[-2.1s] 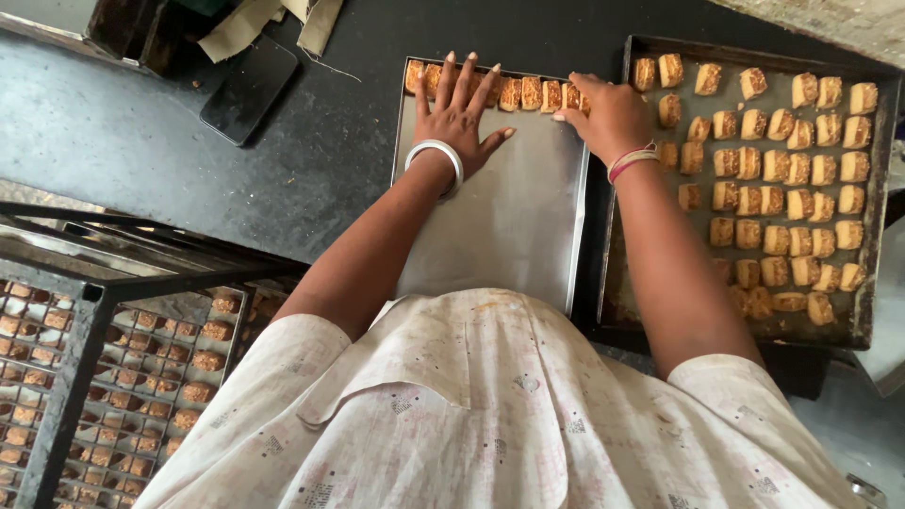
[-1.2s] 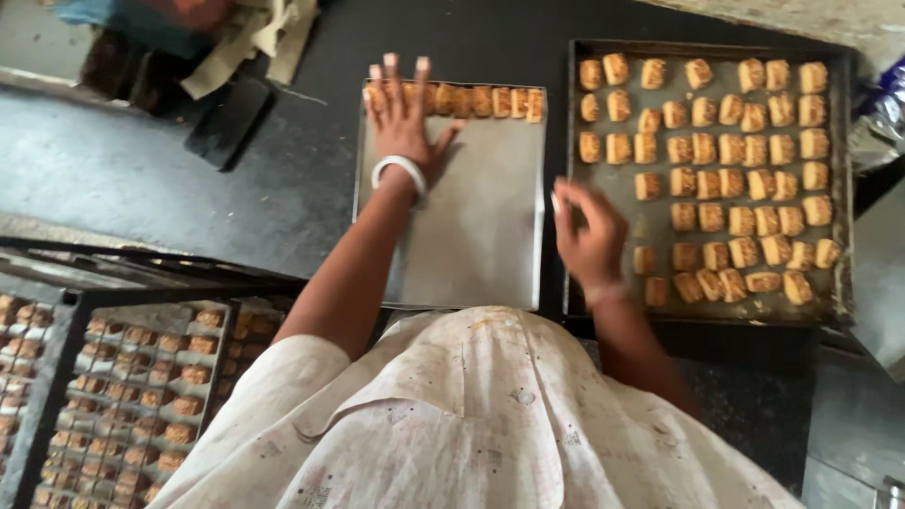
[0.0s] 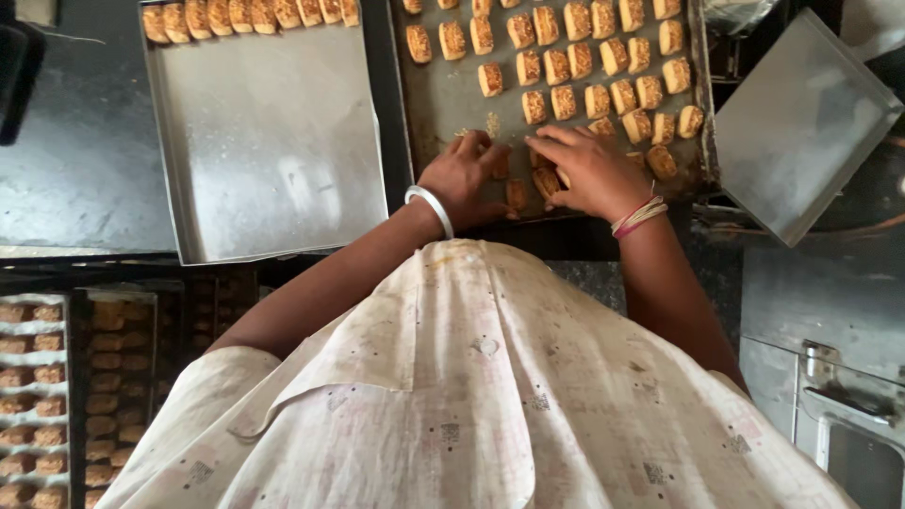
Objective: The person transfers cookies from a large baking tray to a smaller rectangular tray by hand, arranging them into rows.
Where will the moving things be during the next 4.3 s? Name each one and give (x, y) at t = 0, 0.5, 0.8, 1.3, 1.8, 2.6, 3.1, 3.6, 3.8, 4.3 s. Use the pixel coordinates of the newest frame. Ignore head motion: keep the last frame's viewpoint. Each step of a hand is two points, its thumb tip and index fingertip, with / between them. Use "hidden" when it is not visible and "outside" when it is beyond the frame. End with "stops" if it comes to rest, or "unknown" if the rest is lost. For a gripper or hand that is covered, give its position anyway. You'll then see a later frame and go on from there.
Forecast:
pair of golden cookies: (508, 181) (502, 169) (502, 169) (421, 149) (208, 124) (168, 105) (176, 101) (182, 100) (184, 100) (156, 70)
pair of golden cookies: (544, 170) (530, 165) (532, 160) (499, 162) (252, 136) (185, 102) (173, 96) (171, 96) (181, 74) (181, 74)
left hand: (507, 215)/(508, 147) (515, 202)/(517, 163) (514, 198)/(516, 161) (437, 186)/(434, 153) (243, 153)/(237, 124) (208, 132)/(203, 105) (223, 141)/(202, 84) (226, 141)/(201, 78) (223, 142)/(192, 73) (376, 168)/(370, 123)
right hand: (551, 197)/(528, 142) (537, 197)/(523, 164) (533, 196)/(524, 160) (493, 204)/(494, 158) (287, 172)/(270, 132) (252, 150)/(214, 80) (259, 138)/(217, 55) (254, 130)/(231, 56) (259, 143)/(249, 70) (494, 184)/(497, 161)

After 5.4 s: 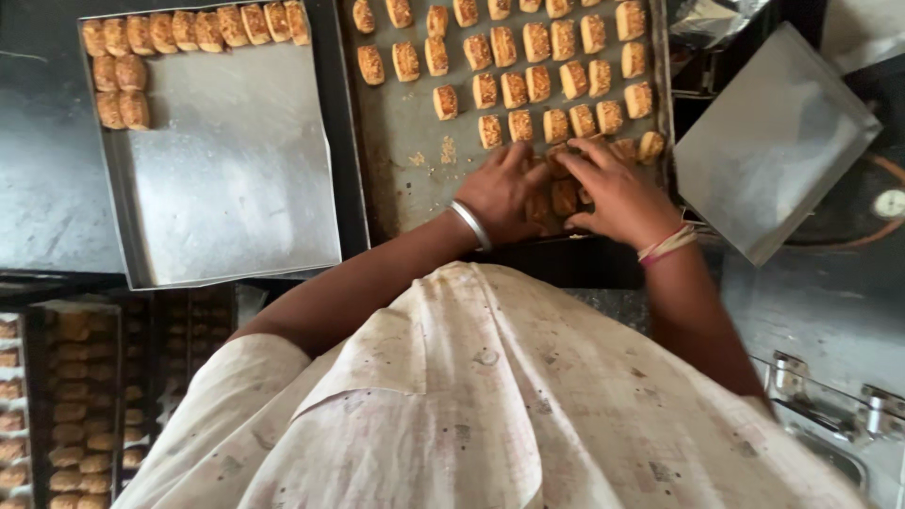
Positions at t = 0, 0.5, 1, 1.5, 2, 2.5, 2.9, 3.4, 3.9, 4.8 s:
pair of golden cookies: (540, 191) (519, 186) (515, 187) (470, 182) (267, 117) (253, 96) (263, 85) (254, 71) stops
pair of golden cookies: (563, 181) (563, 178) (553, 178) (515, 186) (313, 125) (300, 103) (302, 94) (294, 71) (293, 74) (283, 74)
left hand: (545, 227)/(551, 160) (520, 203)/(530, 174) (515, 201)/(521, 169) (468, 199)/(469, 180) (259, 135)/(258, 115) (255, 148)/(250, 84) (263, 115)/(256, 69) (255, 126)/(227, 58) (250, 123)/(219, 57) (264, 125)/(222, 49)
right hand: (569, 219)/(562, 153) (565, 216)/(549, 148) (557, 214)/(542, 156) (510, 224)/(501, 157) (309, 161)/(280, 98) (308, 155)/(282, 58) (312, 131)/(286, 48) (311, 112)/(306, 42) (306, 121)/(306, 55) (301, 119)/(297, 54)

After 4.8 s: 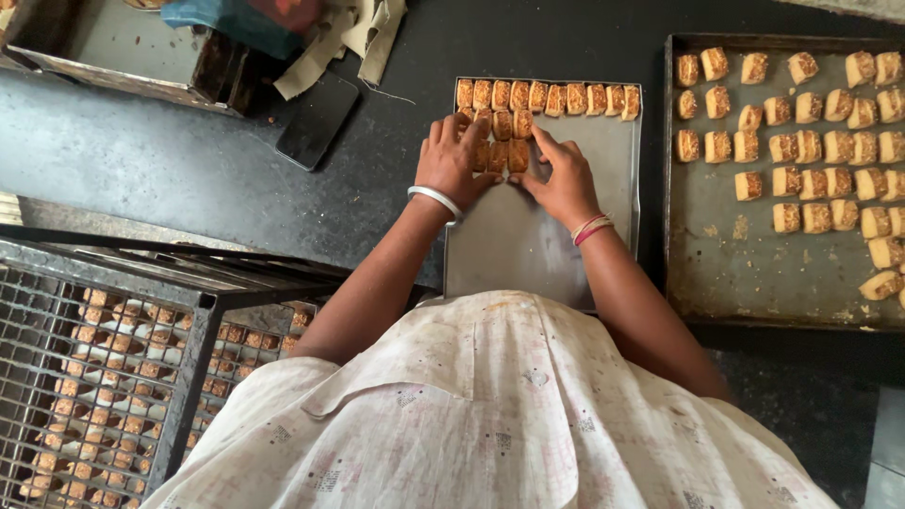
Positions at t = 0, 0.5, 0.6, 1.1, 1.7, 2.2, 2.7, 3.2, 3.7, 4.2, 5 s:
pair of golden cookies: hidden outside outside outside (896, 265) (899, 273) (898, 272) (868, 258) (647, 197) (576, 163) (539, 154)
pair of golden cookies: hidden hidden hidden outside outside outside outside outside (785, 222) (606, 172) (561, 159)
left hand: (496, 182)/(485, 118) (487, 175)/(467, 117) (474, 171)/(448, 125) (750, 294)/(765, 257) outside (902, 314)/outside outside (881, 290)/(875, 270) (662, 225)/(663, 199) (571, 191)/(576, 160) (535, 193)/(542, 147)
right hand: (520, 178)/(536, 125) (535, 189)/(557, 132) (560, 210)/(582, 160) (828, 279)/(848, 257) outside outside outside outside (759, 258)/(763, 204) (593, 202)/(592, 153) (577, 156)/(586, 128)

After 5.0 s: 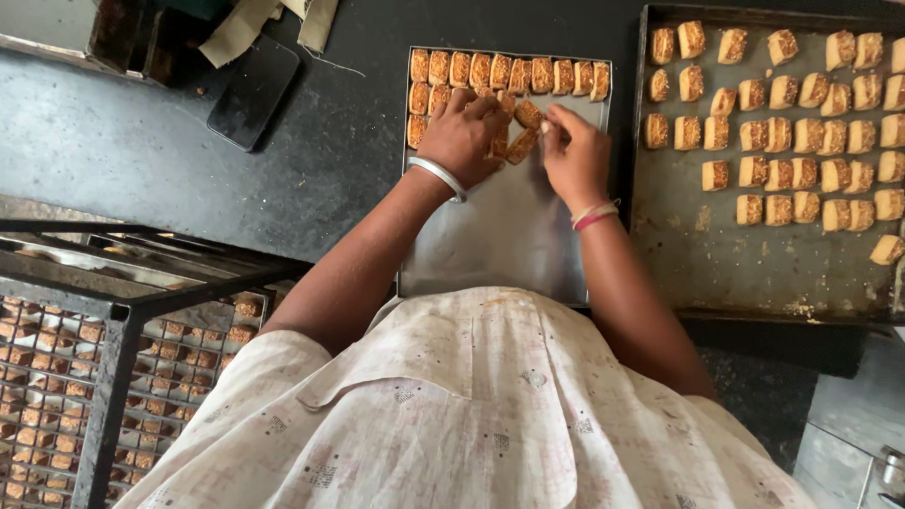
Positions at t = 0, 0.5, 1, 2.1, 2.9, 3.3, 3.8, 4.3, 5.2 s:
handful of golden cookies: (778, 209) (778, 209) (778, 209) (747, 199) (838, 172) (866, 139) (848, 143) (810, 138) (608, 117)
left hand: (498, 167)/(505, 117) (500, 166)/(504, 127) (508, 156)/(515, 119) (671, 229)/(682, 197) (674, 233)/(683, 197) (674, 234)/(681, 201) (673, 236)/(678, 208) (672, 235)/(674, 209) (462, 136)/(442, 106)
right hand: (542, 128)/(552, 98) (528, 117)/(541, 103) (530, 158)/(555, 98) (739, 209)/(760, 185) (827, 180)/(856, 152) (836, 151)/(879, 126) (813, 152)/(877, 115) (772, 155)/(845, 110) (583, 130)/(631, 84)

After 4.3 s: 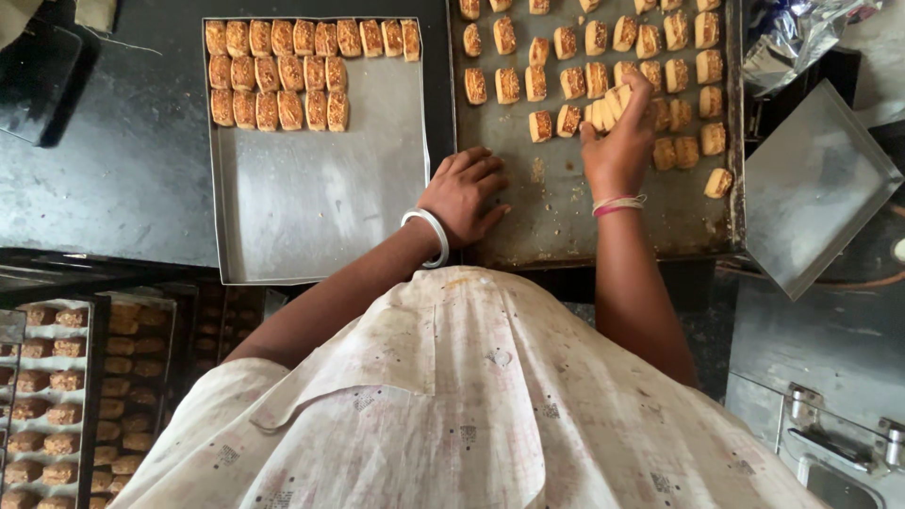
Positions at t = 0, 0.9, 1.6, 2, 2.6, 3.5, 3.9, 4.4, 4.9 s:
handful of golden cookies: (608, 109) (405, 97) (402, 79) (407, 79) (423, 87) (383, 141) (404, 135) stops
handful of golden cookies: (554, 124) (554, 124) (554, 124) (554, 124) (554, 124) (554, 124) (554, 124) (554, 124) (547, 151)
left hand: (502, 210)/(502, 184) (270, 124)/(237, 91) (235, 96)/(214, 81) (236, 96)/(211, 78) (239, 99)/(210, 78) (237, 102)/(211, 83) (227, 103)/(202, 85) (234, 106)/(209, 84) (248, 104)/(218, 80)
right hand: (583, 126)/(625, 80) (398, 111)/(424, 61) (388, 90)/(414, 55) (401, 92)/(414, 57) (418, 94)/(433, 70) (375, 136)/(388, 129) (385, 131)/(397, 123) (433, 147)/(442, 127) (526, 160)/(538, 150)

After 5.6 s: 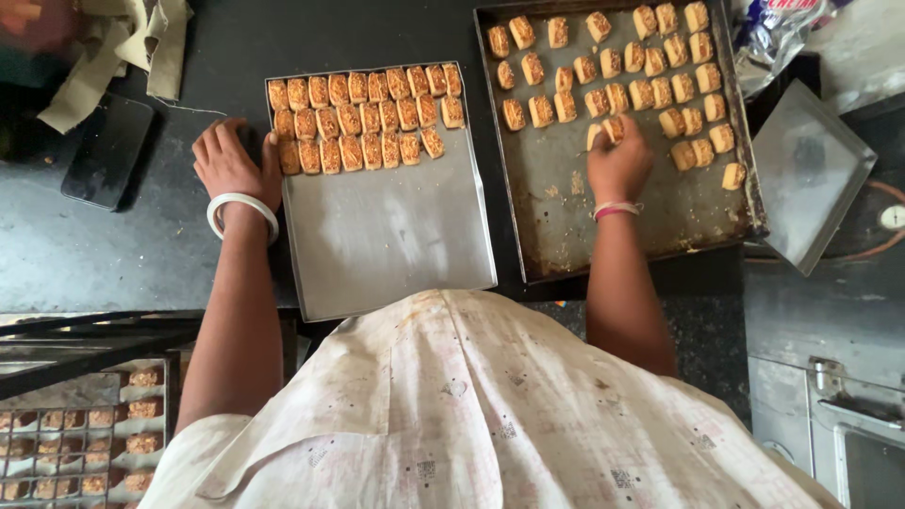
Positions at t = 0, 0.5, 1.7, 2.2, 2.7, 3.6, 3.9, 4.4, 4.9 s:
handful of golden cookies: (605, 133) (606, 127) (606, 94) (606, 86) (468, 141) (392, 185) (326, 187) (350, 194) (359, 197)
left hand: (273, 139)/(241, 124) (278, 141)/(244, 126) (288, 139)/(255, 124) (290, 143)/(258, 126) (299, 149)/(269, 131) (301, 149)/(270, 122) (300, 146)/(270, 109) (304, 144)/(273, 116) (299, 141)/(270, 117)
right hand: (598, 131)/(613, 113) (604, 133)/(611, 111) (599, 105)/(607, 81) (583, 93)/(600, 74) (465, 148)/(471, 127) (389, 193)/(395, 169) (315, 189)/(330, 169) (353, 198)/(351, 167) (349, 196)/(359, 193)

